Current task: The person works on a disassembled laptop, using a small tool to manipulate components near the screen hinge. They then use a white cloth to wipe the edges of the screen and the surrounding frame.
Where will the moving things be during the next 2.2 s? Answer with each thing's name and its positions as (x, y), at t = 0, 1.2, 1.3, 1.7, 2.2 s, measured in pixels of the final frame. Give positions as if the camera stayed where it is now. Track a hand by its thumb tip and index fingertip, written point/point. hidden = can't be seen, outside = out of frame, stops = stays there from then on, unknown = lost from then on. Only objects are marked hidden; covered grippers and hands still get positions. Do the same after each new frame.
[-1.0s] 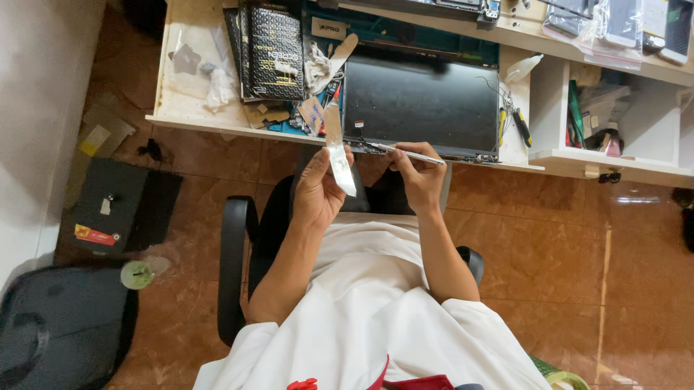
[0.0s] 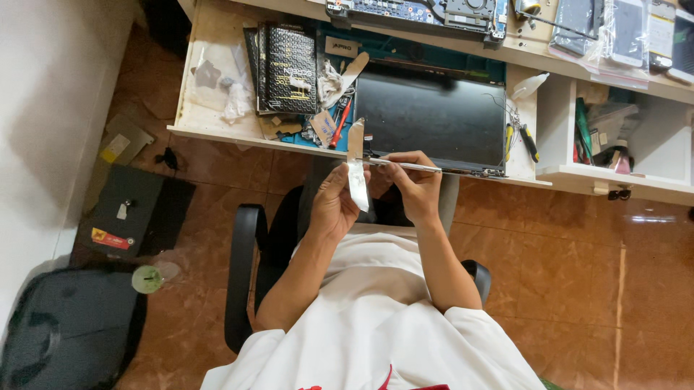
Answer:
thin silver precision knife: (404, 165) (405, 161) (411, 159) (409, 174) (398, 182)
right hand: (387, 163)/(389, 156) (410, 150)/(404, 166) (416, 149)/(410, 164) (395, 167)/(399, 171) (385, 174)/(390, 176)

